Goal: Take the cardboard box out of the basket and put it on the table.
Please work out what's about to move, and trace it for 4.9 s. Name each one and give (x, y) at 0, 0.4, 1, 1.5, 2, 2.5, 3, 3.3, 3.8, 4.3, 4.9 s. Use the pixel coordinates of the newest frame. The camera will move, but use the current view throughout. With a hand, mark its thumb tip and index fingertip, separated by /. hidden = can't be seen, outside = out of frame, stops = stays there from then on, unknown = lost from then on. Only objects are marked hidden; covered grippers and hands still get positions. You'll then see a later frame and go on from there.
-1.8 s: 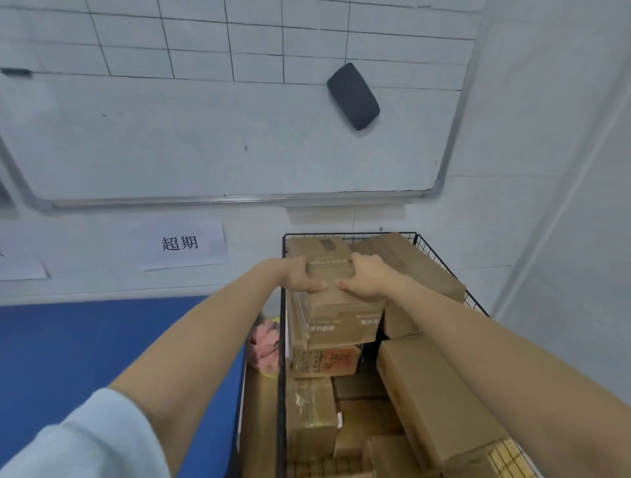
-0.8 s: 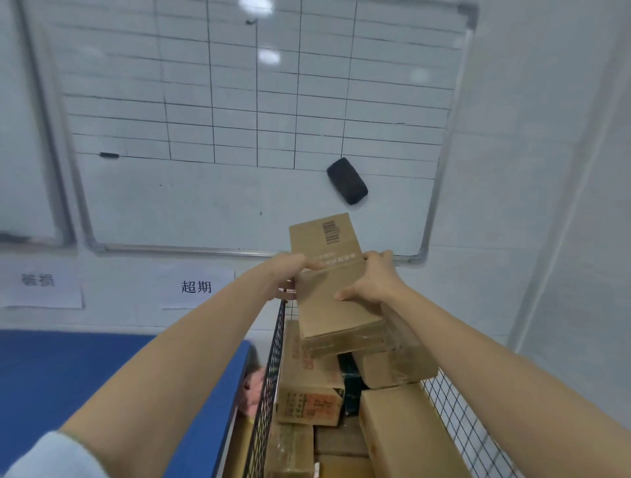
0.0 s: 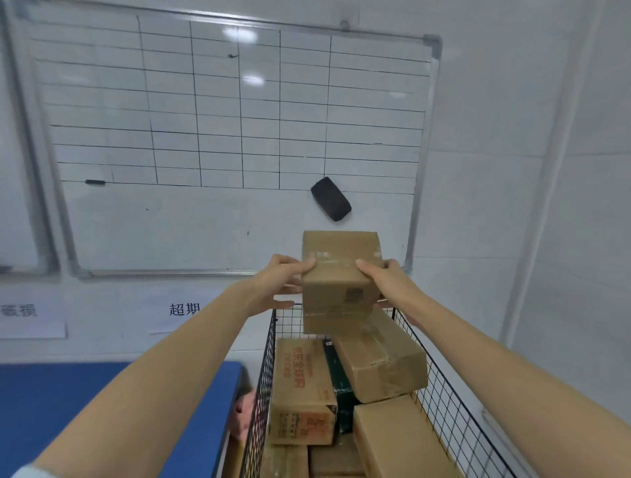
brown cardboard box with barcode and scribbled label: (340, 281) (337, 299) (336, 299) (337, 328) (343, 317) (345, 303) (340, 308) (339, 309) (336, 298) (335, 306) (308, 304)
left hand: (316, 261)/(299, 262) (316, 291)/(309, 289) (324, 316)/(305, 279) (301, 345)/(303, 315) (294, 308)/(278, 294) (288, 287)/(280, 277) (308, 293)/(289, 258) (333, 325)/(312, 282) (326, 320)/(313, 287) (338, 314)/(267, 269) (265, 289)/(240, 290)
right hand: (354, 260)/(375, 262) (333, 296)/(360, 272) (327, 333)/(364, 277) (345, 315)/(382, 261) (350, 316)/(391, 274) (367, 303)/(395, 281) (362, 308)/(380, 326) (363, 308)/(377, 330) (359, 309)/(365, 321) (361, 327)/(373, 304) (347, 308)/(366, 272)

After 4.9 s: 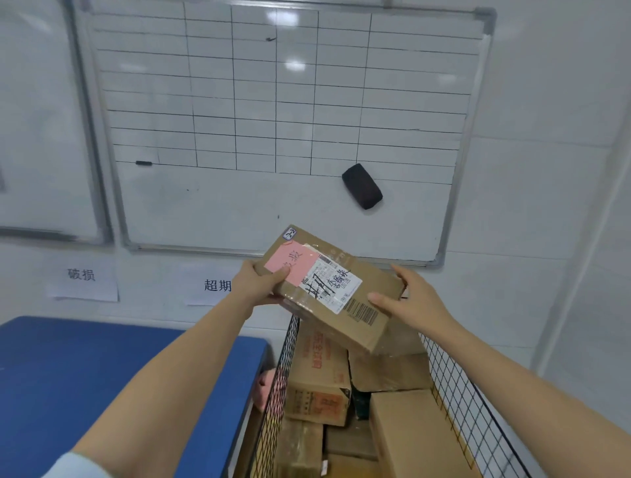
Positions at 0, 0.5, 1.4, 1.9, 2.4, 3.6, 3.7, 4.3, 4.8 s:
brown cardboard box with barcode and scribbled label: (330, 289) (218, 291) (118, 324) (128, 328) (137, 342) (114, 340) (111, 339) (86, 314) (86, 314)
left hand: (290, 271)/(267, 270) (129, 274)/(102, 286) outside outside outside outside/(6, 267) (1, 287)/(20, 267) (114, 295)/(135, 278) (271, 317)/(279, 297)
right hand: (368, 295)/(391, 261) (231, 287)/(263, 249) (26, 302)/(76, 272) (8, 317)/(48, 288) (33, 320)/(56, 303) (11, 308)/(43, 275) (10, 306)/(46, 274) (118, 316)/(153, 288) (271, 341)/(305, 310)

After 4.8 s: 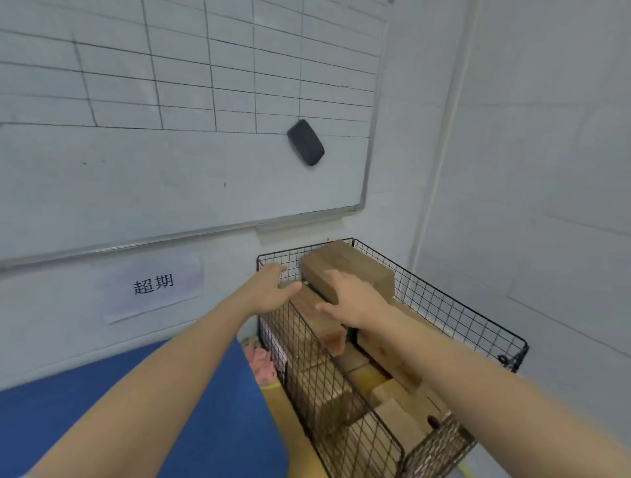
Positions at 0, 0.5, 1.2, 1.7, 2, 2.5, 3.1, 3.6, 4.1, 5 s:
flat brown cardboard box with pink note: (347, 268) (355, 279) (348, 280) (355, 249) (358, 244) (348, 248) (345, 264) (343, 269) (346, 282) (351, 261)
left hand: (302, 282)/(286, 264) (354, 252)/(334, 244) (352, 269)/(333, 258) (356, 216)/(337, 225) (352, 202)/(343, 226) (347, 218)/(340, 226) (349, 276)/(330, 267) (359, 280)/(320, 272) (358, 297)/(329, 275) (346, 271)/(311, 262)
right hand: (314, 302)/(325, 266) (380, 262)/(386, 241) (364, 266)/(362, 250) (382, 231)/(379, 216) (402, 192)/(383, 214) (376, 225)/(375, 228) (376, 274)/(369, 248) (382, 290)/(374, 263) (378, 256)/(388, 219) (393, 257)/(405, 217)

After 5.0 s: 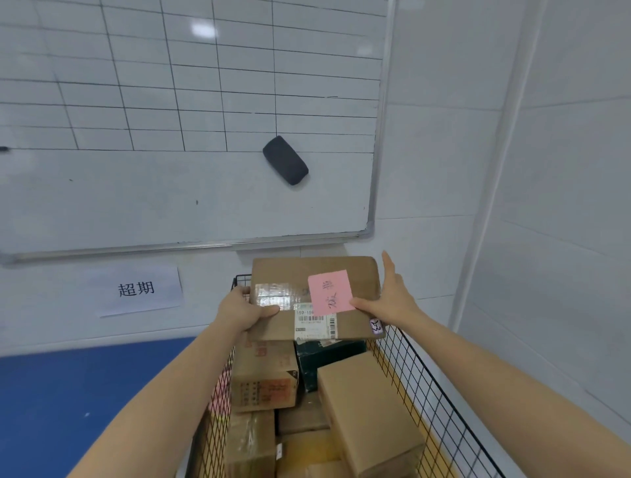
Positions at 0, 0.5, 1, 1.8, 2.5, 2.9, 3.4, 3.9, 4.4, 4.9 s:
flat brown cardboard box with pink note: (315, 298) (308, 302) (304, 300) (287, 289) (253, 271) (164, 281) outside outside outside outside
left hand: (282, 309)/(255, 292) (271, 288)/(242, 266) (272, 291)/(236, 275) (245, 280)/(221, 276) (201, 268)/(183, 266) (62, 281)/(50, 282) outside outside outside outside
right hand: (349, 302)/(384, 253) (339, 308)/(365, 294) (343, 307)/(364, 296) (337, 288)/(358, 270) (315, 269)/(336, 252) (200, 252)/(234, 235) outside/(15, 300) outside outside outside

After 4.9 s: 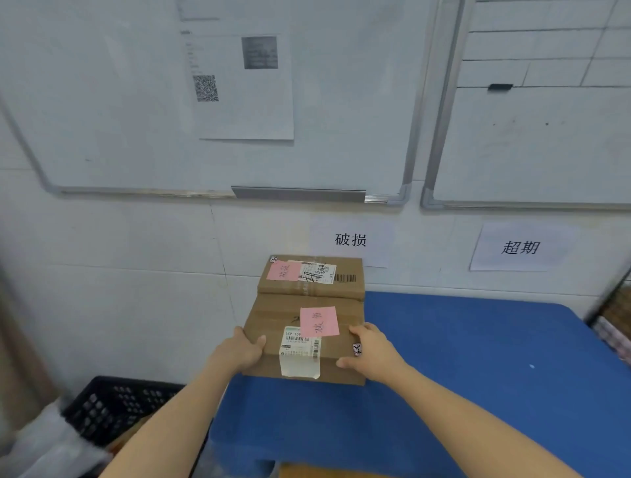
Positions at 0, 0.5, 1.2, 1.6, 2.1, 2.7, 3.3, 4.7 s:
flat brown cardboard box with pink note: (304, 338) (315, 330) stops
left hand: (265, 336)/(242, 336) (319, 296)/(311, 266) outside outside outside outside outside outside
right hand: (334, 361)/(346, 325) (361, 327)/(377, 279) outside outside outside outside outside outside

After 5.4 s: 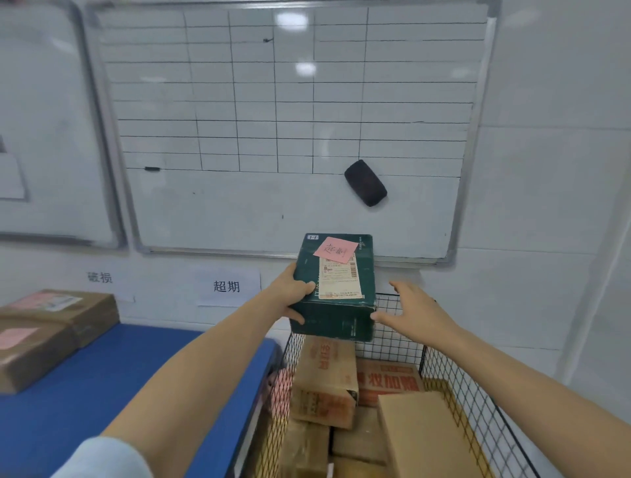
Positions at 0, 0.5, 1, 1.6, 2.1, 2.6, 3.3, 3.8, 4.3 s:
dark green box with pink note: (335, 284) (203, 302) (154, 329) (167, 330) (170, 334) stops
narrow cardboard box with red print: (324, 380) (324, 380) (324, 380) (324, 380) (324, 380) (324, 380) (324, 380) (325, 370) (333, 371)
left hand: (312, 286)/(305, 268) (175, 302)/(179, 285) (132, 331)/(133, 313) (145, 333)/(148, 314) (150, 330)/(146, 316) (164, 307)/(166, 297) (305, 309)/(301, 301) (347, 375)/(330, 363) (336, 360)/(334, 356)
right hand: (367, 313)/(387, 276) (225, 320)/(257, 283) (142, 347)/(178, 327) (155, 352)/(173, 324) (160, 349)/(181, 327) (173, 333)/(196, 312) (320, 330)/(336, 303) (346, 370)/(359, 357) (343, 372)/(356, 357)

